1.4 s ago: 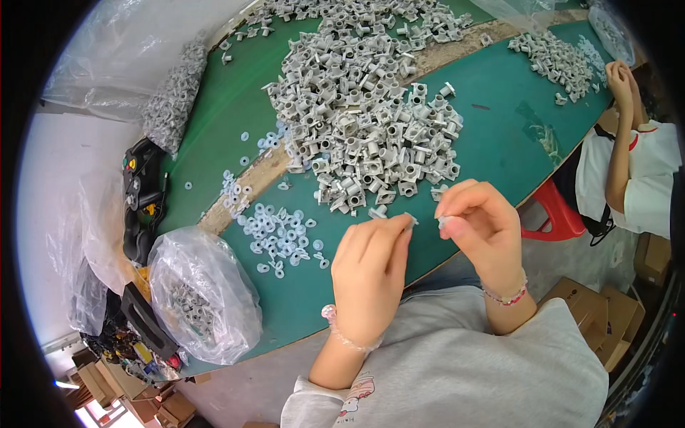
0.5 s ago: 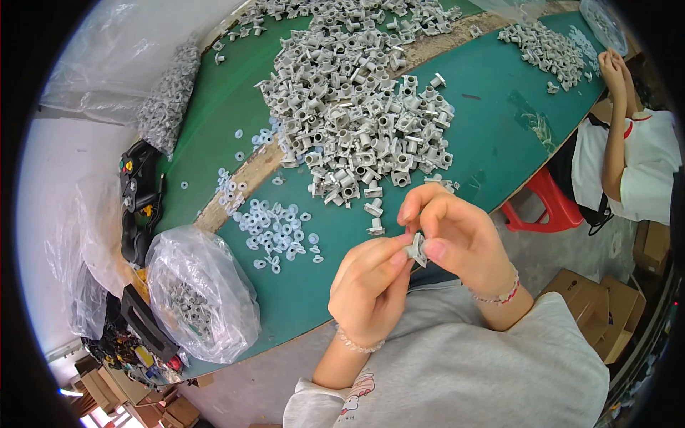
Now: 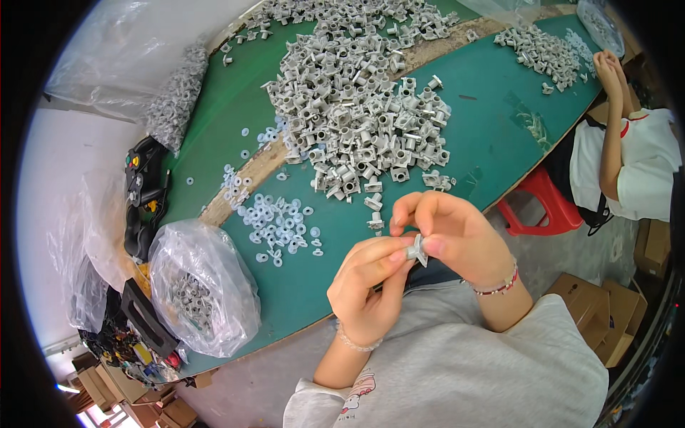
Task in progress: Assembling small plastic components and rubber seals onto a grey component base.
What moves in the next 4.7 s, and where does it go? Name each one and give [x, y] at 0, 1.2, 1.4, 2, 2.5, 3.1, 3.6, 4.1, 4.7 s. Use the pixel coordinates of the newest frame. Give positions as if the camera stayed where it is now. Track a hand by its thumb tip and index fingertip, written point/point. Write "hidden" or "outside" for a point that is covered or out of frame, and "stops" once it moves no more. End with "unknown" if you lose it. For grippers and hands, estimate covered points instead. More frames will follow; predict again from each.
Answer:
grey plastic base: [416, 250] [385, 399] [391, 425] [380, 381] hidden hidden hidden hidden hidden
translucent rubber seal: [423, 249] [386, 399] [393, 425] hidden hidden hidden hidden hidden hidden
left hand: [410, 256]/[399, 253] [374, 386]/[369, 406] [381, 410]/outside [370, 375]/[370, 394] [218, 314]/[210, 314] [209, 302]/[198, 302] [271, 173]/[256, 162] [274, 116]/[270, 108] [260, 104]/[252, 101]
right hand: [422, 251]/[425, 239] [399, 400]/[387, 401] [407, 426]/[395, 427] [390, 375]/[376, 375] [335, 220]/[329, 208] [306, 224]/[305, 220] [308, 213]/[307, 208] [343, 121]/[328, 141] [350, 105]/[328, 116]

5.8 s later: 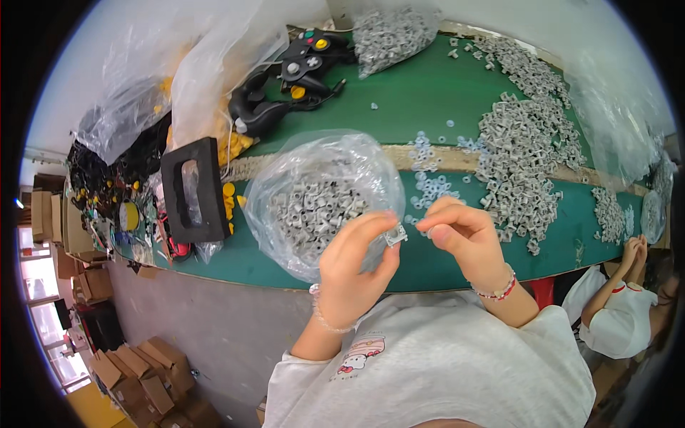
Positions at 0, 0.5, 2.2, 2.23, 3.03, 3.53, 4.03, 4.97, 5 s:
grey plastic base: [395, 234] [370, 255] [365, 251] [364, 251] hidden hidden hidden hidden hidden
translucent rubber seal: [424, 232] [373, 255] [367, 251] [365, 250] hidden hidden hidden hidden hidden
grey plastic base: hidden hidden hidden hidden hidden [497, 193] [481, 238] [449, 265] [447, 267]
translucent rubber seal: hidden hidden hidden hidden hidden hidden [490, 237] [450, 266] [449, 267]
left hand: [390, 243]/[391, 218] [368, 258]/[360, 243] [361, 261]/[361, 248] [362, 260]/[360, 248] [471, 196]/[483, 178] [493, 205]/[490, 188] [487, 259]/[475, 226] [448, 293]/[434, 254] [448, 293]/[435, 254]
right hand: [431, 234]/[420, 221] [375, 271]/[377, 256] [429, 210]/[417, 190] [435, 206]/[423, 190] [538, 173]/[528, 155] [529, 195]/[526, 181] [491, 241]/[494, 228] [460, 259]/[444, 241] [458, 259]/[445, 241]

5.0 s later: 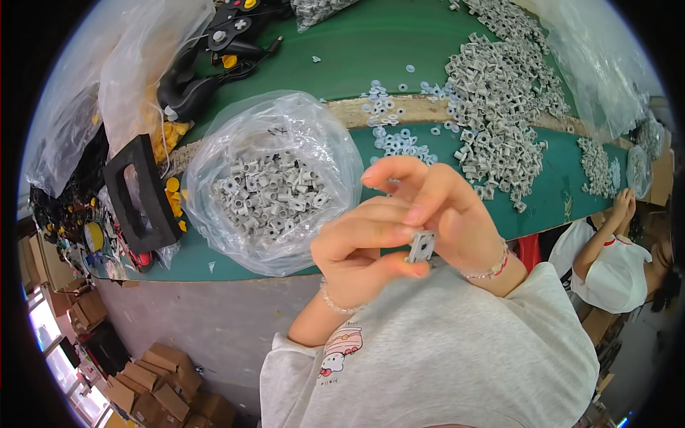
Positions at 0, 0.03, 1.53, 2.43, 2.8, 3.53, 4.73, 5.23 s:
grey plastic base: hidden hidden [417, 173] [468, 176] [451, 192] [391, 243] hidden hidden
translucent rubber seal: hidden hidden [485, 120] [477, 176] [456, 194] [393, 244] hidden hidden
translucent rubber seal: hidden hidden hidden hidden hidden hidden [494, 151] [470, 171]
left hand: [425, 280]/[401, 235] [425, 279]/[402, 234] [424, 180]/[440, 162] [448, 184]/[457, 172] [434, 198]/[441, 186] [366, 240]/[375, 227] [448, 167]/[457, 159] [445, 182]/[449, 177]
right hand: [436, 244]/[412, 220] [433, 244]/[413, 220] [488, 126]/[490, 120] [478, 178]/[482, 169] [460, 192]/[452, 167] [436, 204]/[426, 168] [500, 154]/[498, 146] [471, 175]/[473, 165]

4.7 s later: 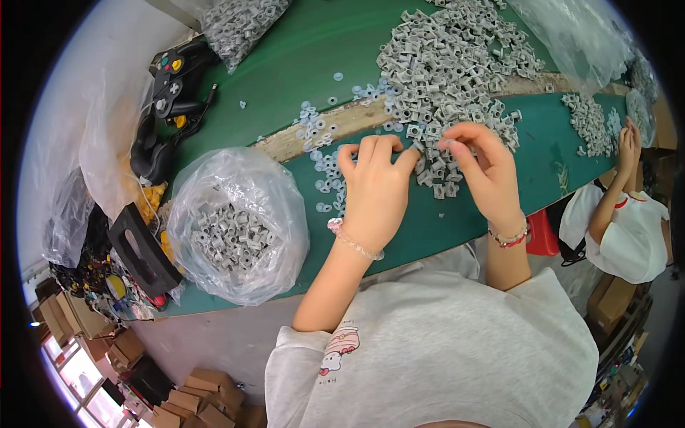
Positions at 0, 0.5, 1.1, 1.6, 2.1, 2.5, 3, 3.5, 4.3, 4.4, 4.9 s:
grey plastic base: hidden [397, 182] [376, 200] [362, 225] [334, 291] [313, 305] hidden hidden hidden hidden hidden
translucent rubber seal: [445, 143] [408, 179] [381, 199] [365, 227] [337, 294] [315, 307] hidden hidden hidden hidden hidden
grey plastic base: hidden hidden hidden hidden hidden hidden hidden hidden [375, 170] [361, 186] [342, 243]
translucent rubber seal: hidden hidden hidden hidden hidden hidden hidden hidden [436, 135] [428, 143] [393, 181]
left hand: [404, 169]/[411, 158] [388, 194]/[383, 191] [367, 204]/[361, 209] [348, 219]/[346, 221] [321, 276]/[314, 286] [314, 287]/[291, 305] [254, 264]/[224, 260] [407, 193]/[411, 181] [366, 188]/[363, 173] [354, 202]/[348, 188] [333, 248]/[320, 241]
right hand: [454, 145]/[450, 136] [409, 183]/[409, 172] [379, 203]/[376, 180] [365, 237]/[363, 218] [343, 307]/[324, 287] [320, 322]/[294, 298] [391, 200]/[390, 194] [444, 165]/[445, 158] [441, 138]/[429, 129] [404, 161]/[390, 148] [381, 212]/[360, 190]

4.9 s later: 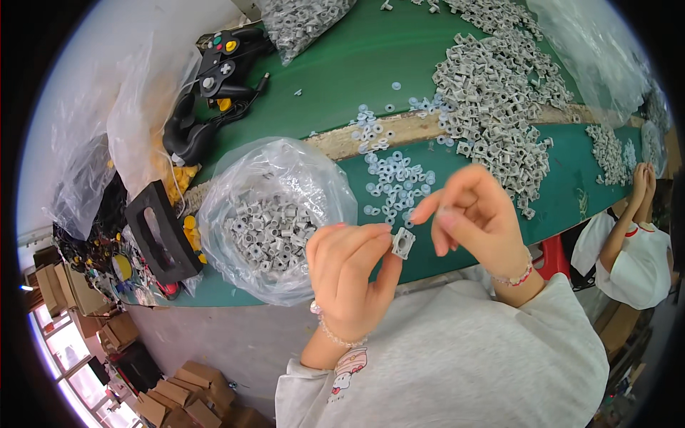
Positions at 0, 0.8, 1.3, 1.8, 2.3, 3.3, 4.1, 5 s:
grey plastic base: [402, 243] [379, 254] [368, 263] [367, 254] [370, 244] hidden hidden hidden
translucent rubber seal: [452, 189] [384, 254] [371, 263] [368, 254] [372, 245] hidden hidden hidden
grey plastic base: hidden hidden hidden hidden hidden hidden [456, 191] [438, 209]
translucent rubber seal: hidden hidden hidden hidden hidden hidden [474, 184] [443, 211]
left hand: [388, 248]/[386, 237] [379, 257]/[366, 257] [366, 256]/[355, 256] [360, 254]/[352, 249] [352, 253]/[352, 243] [374, 234]/[379, 232] [455, 202]/[461, 186] [427, 221]/[419, 194]
right hand: [445, 215]/[431, 192] [382, 254]/[364, 224] [370, 260]/[356, 252] [368, 243]/[351, 244] [377, 237]/[358, 233] [446, 179]/[445, 174] [479, 189]/[476, 173] [450, 216]/[452, 206]

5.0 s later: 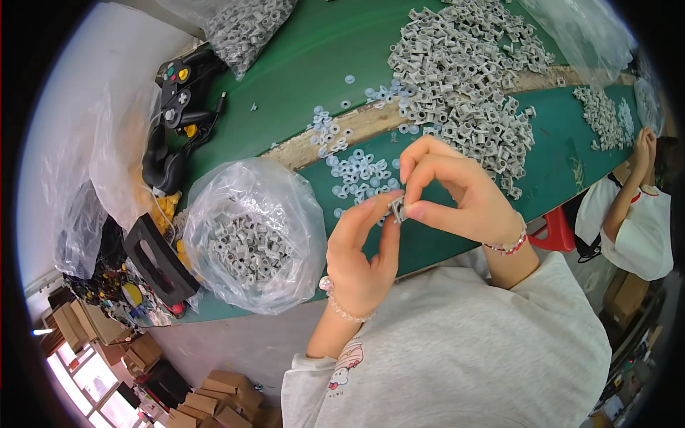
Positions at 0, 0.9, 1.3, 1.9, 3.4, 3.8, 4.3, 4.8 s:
grey plastic base: [398, 210] [378, 239] [361, 275] [320, 312] [287, 319] hidden hidden hidden
translucent rubber seal: [404, 211] [380, 238] [364, 276] [322, 313] [287, 319] hidden hidden hidden
translucent rubber seal: hidden hidden hidden hidden hidden hidden [398, 187] [541, 156]
left hand: [393, 221]/[371, 200] [374, 244]/[353, 247] [360, 281]/[353, 289] [319, 302]/[303, 315] [291, 309]/[281, 316] [244, 282]/[230, 267] outside [501, 226]/[509, 205]
right hand: [412, 216]/[413, 205] [375, 229]/[369, 224] [362, 279]/[349, 259] [368, 242]/[362, 237] [293, 323]/[276, 292] [414, 194]/[412, 181] [406, 194]/[413, 188] [533, 163]/[535, 150]

